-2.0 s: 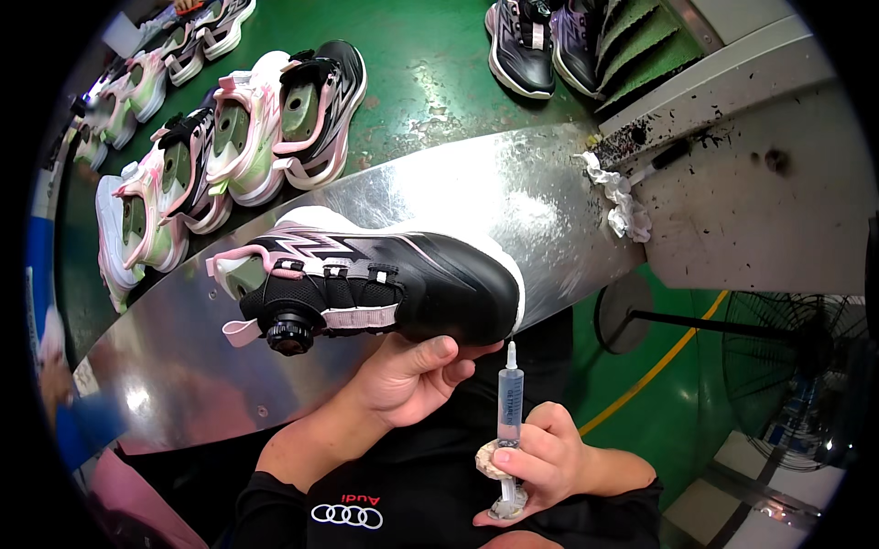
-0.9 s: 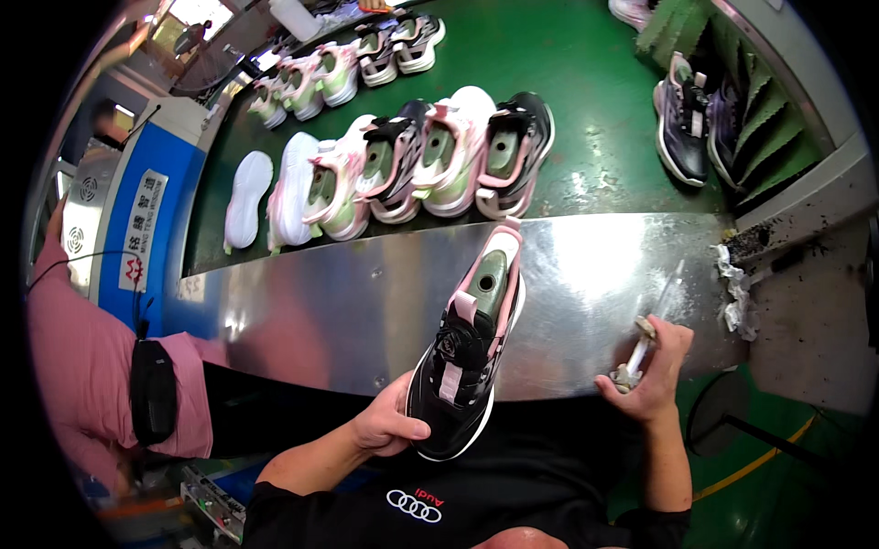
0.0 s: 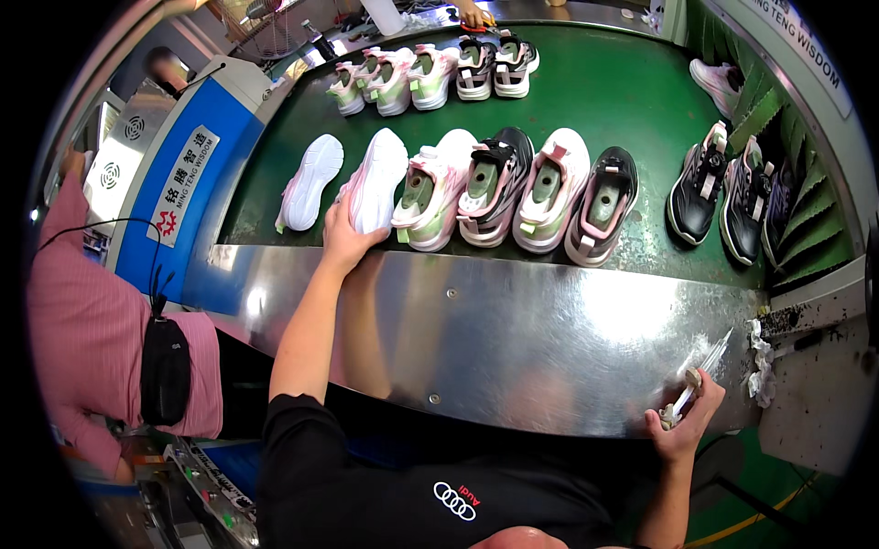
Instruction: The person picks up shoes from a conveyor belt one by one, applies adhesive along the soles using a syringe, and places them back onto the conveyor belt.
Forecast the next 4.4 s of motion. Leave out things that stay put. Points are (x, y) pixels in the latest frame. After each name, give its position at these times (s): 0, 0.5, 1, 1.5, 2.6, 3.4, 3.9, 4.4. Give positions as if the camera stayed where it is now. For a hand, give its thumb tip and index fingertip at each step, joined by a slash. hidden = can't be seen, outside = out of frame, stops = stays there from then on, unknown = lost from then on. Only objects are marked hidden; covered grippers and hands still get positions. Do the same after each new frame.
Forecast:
clear adhesive syringe: (695, 377) (696, 374) (701, 380) (700, 381) (669, 360) (682, 400) (702, 461) (647, 450)
black and pink sneaker: (603, 205) (603, 205) (603, 205) (603, 205) (590, 198) (503, 322) (550, 382) (535, 395)
pink, white and green sneaker: (310, 183) (310, 183) (310, 183) (320, 178) hidden hidden (326, 192) (326, 192)
left hand: (381, 234)/(346, 191) (355, 232)/(328, 190) (302, 203)/(277, 193) (311, 230)/(308, 197) (550, 190)/(553, 176) (490, 232)/(495, 235) (525, 324)/(558, 284) (524, 392)/(548, 313)
right hand: (646, 411)/(699, 372) (645, 408)/(698, 370) (650, 414)/(707, 376) (646, 409)/(702, 374) (615, 389)/(676, 351) (632, 432)/(690, 378) outside/(711, 446) outside/(676, 447)

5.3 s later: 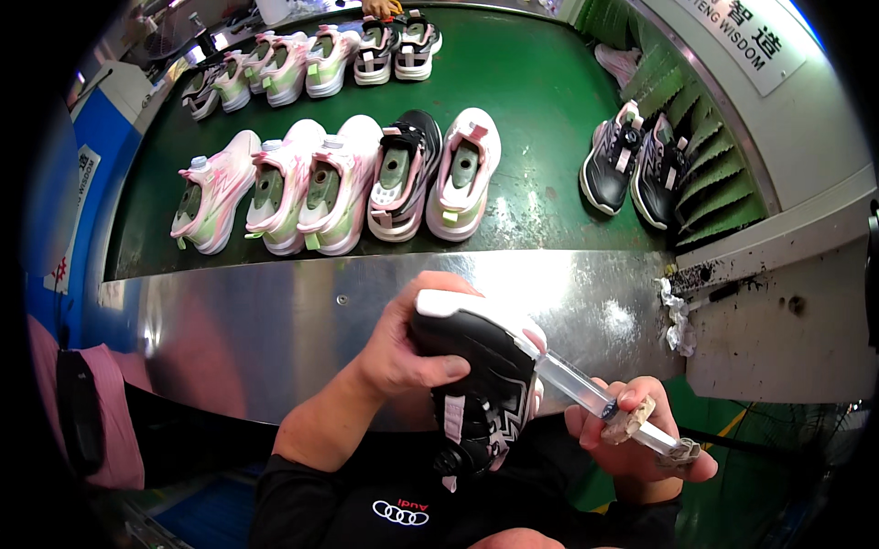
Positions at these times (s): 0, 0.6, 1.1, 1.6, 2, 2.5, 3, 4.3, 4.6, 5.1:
clear adhesive syringe: (604, 405) (576, 412) (567, 448) (562, 438) (548, 426) (528, 438) (531, 458) (575, 493) (565, 484) (555, 482)
black and pink sneaker: (481, 377) (468, 347) (458, 342) (429, 351) (400, 357) (406, 379) (454, 384) (502, 367) (502, 357) (493, 350)
left hand: (461, 372)/(465, 290) (428, 302)/(454, 265) (387, 265)/(434, 249) (364, 261)/(387, 246) (312, 324)/(319, 305) (312, 418)/(313, 377) (392, 479)/(414, 423) (539, 417)/(554, 389) (542, 411)/(565, 387) (538, 408)/(562, 385)
right hand: (724, 472)/(627, 402) (670, 477)/(584, 405) (646, 510)/(574, 445) (628, 506)/(561, 437) (596, 506)/(543, 422) (562, 519)/(524, 436) (574, 542)/(530, 455) outside/(571, 510) outside/(554, 504) (506, 548)/(551, 502)

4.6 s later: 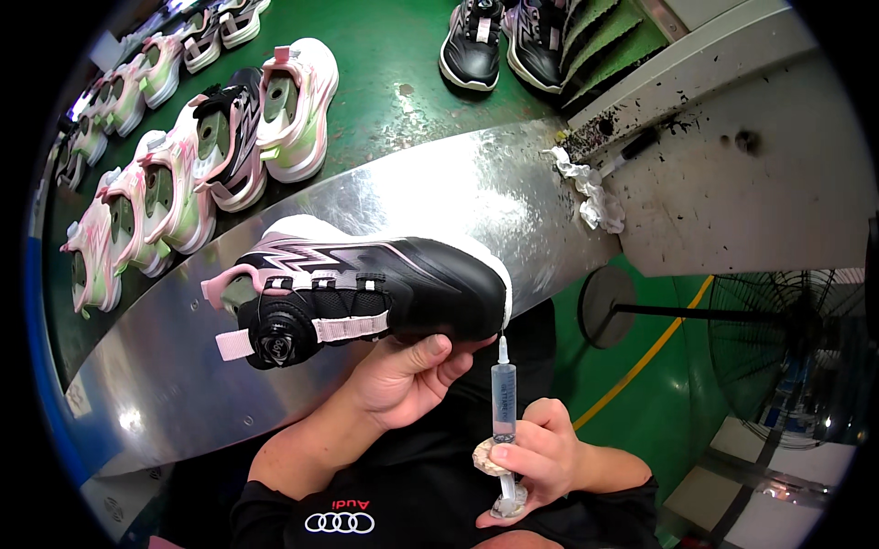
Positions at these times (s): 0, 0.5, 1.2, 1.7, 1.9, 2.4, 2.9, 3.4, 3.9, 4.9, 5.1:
clear adhesive syringe: (504, 419) (493, 418) (499, 261) (498, 271) (517, 245) (513, 242) (555, 262) (546, 289) (514, 321) (451, 366) (458, 358)
black and pink sneaker: (364, 291) (353, 286) (347, 242) (449, 51) stops
pink, white and green sneaker: (295, 110) (295, 110) (295, 110) (295, 110) (344, 85) (288, 258) (329, 272) (350, 293) (286, 340) (270, 380) (262, 367)
left hand: (438, 340)/(460, 302) (430, 338)/(454, 302) (332, 337)/(348, 268) (312, 178)/(268, 130) (367, 126)/(324, 69) (312, 330)/(257, 235) (266, 214)/(270, 214) (319, 204)/(289, 180) (263, 306)/(251, 215) (275, 364)/(251, 262) (252, 352)/(234, 245)
right hand: (478, 515)/(492, 450) (472, 504)/(489, 448) (455, 325)/(496, 252) (464, 314)/(502, 240) (479, 304)/(519, 238) (483, 299)/(518, 232) (565, 323)/(559, 238) (591, 375)/(542, 258) (710, 410)/(521, 291) (704, 420)/(470, 357) (683, 416)/(467, 349)

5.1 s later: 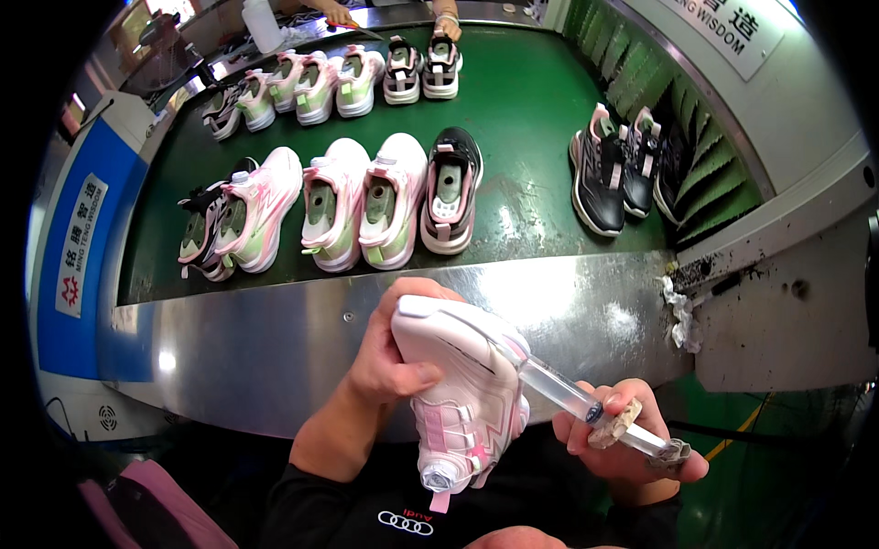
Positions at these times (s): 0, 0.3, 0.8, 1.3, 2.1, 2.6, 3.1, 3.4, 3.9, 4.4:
clear adhesive syringe: (593, 412) (584, 411) (562, 441) (559, 464) (532, 446) (522, 457) (527, 464) (551, 487) (610, 516) (606, 509)
pink, white and green sneaker: (463, 388) (471, 367) (460, 356) (457, 355) (390, 382) (395, 409) (442, 399) (454, 397) (497, 394) (516, 388)
left hand: (435, 376)/(441, 293) (415, 348)/(425, 270) (386, 305)/(416, 263) (371, 277)/(413, 262) (295, 367)/(307, 348) (310, 448)/(309, 404) (393, 492)/(403, 434) (429, 493)/(452, 435) (521, 464)/(545, 415) (544, 437)/(556, 381)
right hand: (713, 471)/(606, 405) (685, 472)/(598, 405) (650, 505)/(566, 436) (638, 526)/(565, 465) (583, 523)/(528, 443) (561, 535)/(519, 454) outside/(524, 460) outside/(547, 487) outside/(611, 523) outside/(606, 525)

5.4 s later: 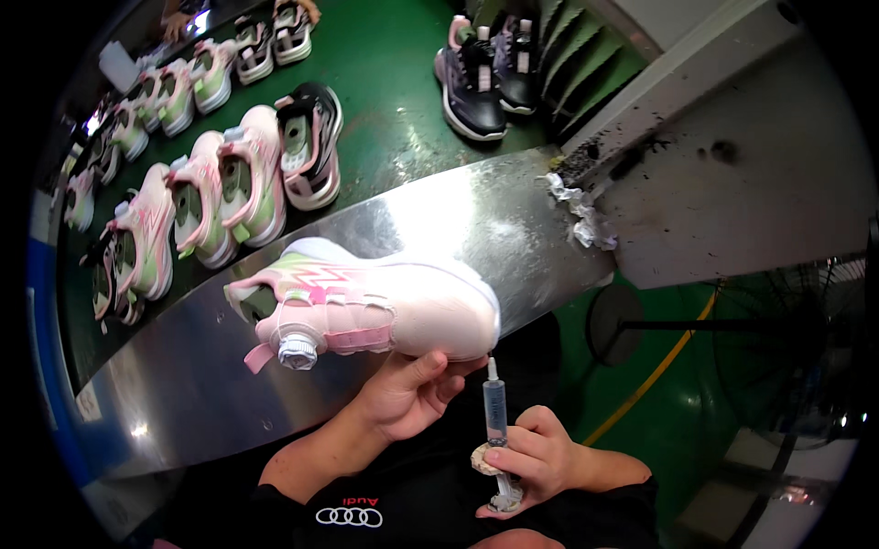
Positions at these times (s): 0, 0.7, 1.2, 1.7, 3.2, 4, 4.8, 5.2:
clear adhesive syringe: (497, 432) (478, 404) (523, 342) (520, 296) (503, 392) (618, 309) (504, 256) (524, 258)
pink, white and green sneaker: (368, 305) (356, 286) (355, 331) (358, 338) hidden (351, 342) (455, 83) (455, 83)
left hand: (433, 354)/(454, 326) (377, 306)/(412, 303) (387, 403)/(408, 373) (403, 417)/(422, 388) unknown
right hand: (481, 505)/(485, 452) (474, 482)/(479, 435) (493, 411)/(515, 339) (519, 349)/(509, 292) (631, 465)/(509, 391) (677, 451)/(622, 309) (467, 326)/(505, 253) (489, 318)/(525, 252)

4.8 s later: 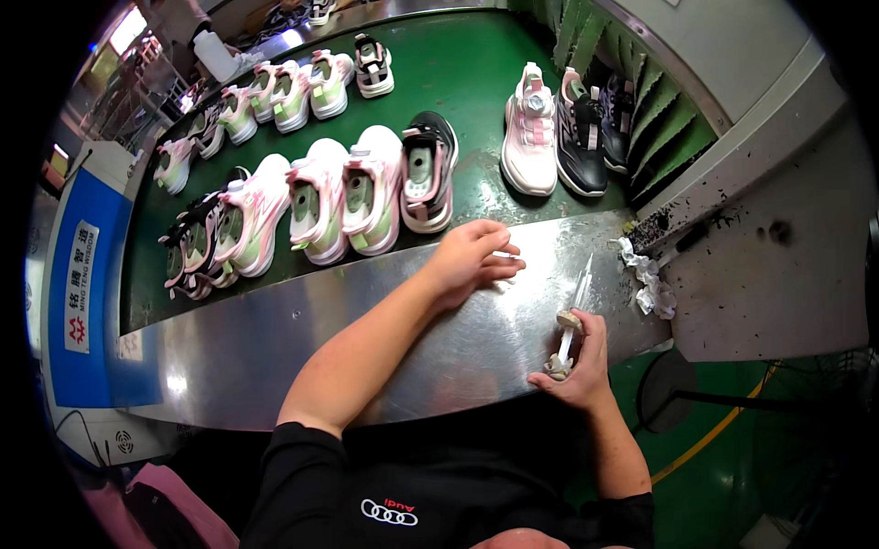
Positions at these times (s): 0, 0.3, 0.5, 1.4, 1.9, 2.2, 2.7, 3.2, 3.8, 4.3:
clear adhesive syringe: (573, 316) (592, 321) (585, 311) (599, 346) (599, 361) (570, 351) (481, 392) (580, 324) (591, 368) (470, 406)
black and pink sneaker: (429, 172) (429, 172) (447, 161) (391, 340) (420, 352) (379, 347) (374, 372) (368, 348) (371, 355) (358, 374)
left hand: (498, 239)/(500, 234) (477, 215)/(435, 162) (477, 183)/(439, 135) (344, 282)/(350, 275) (418, 276)/(403, 253) (353, 323)/(359, 259) (374, 375)/(366, 298) (332, 329)/(351, 273) (331, 334)/(348, 270) (357, 381)/(355, 301)
right hand: (526, 378)/(574, 313) (548, 374)/(594, 314) (544, 371)/(591, 307) (582, 409)/(606, 326) (608, 435)/(605, 339) (676, 443)/(577, 328) (660, 460)/(489, 378) (589, 412)/(589, 307) (637, 469)/(596, 353) (649, 496)/(469, 394)

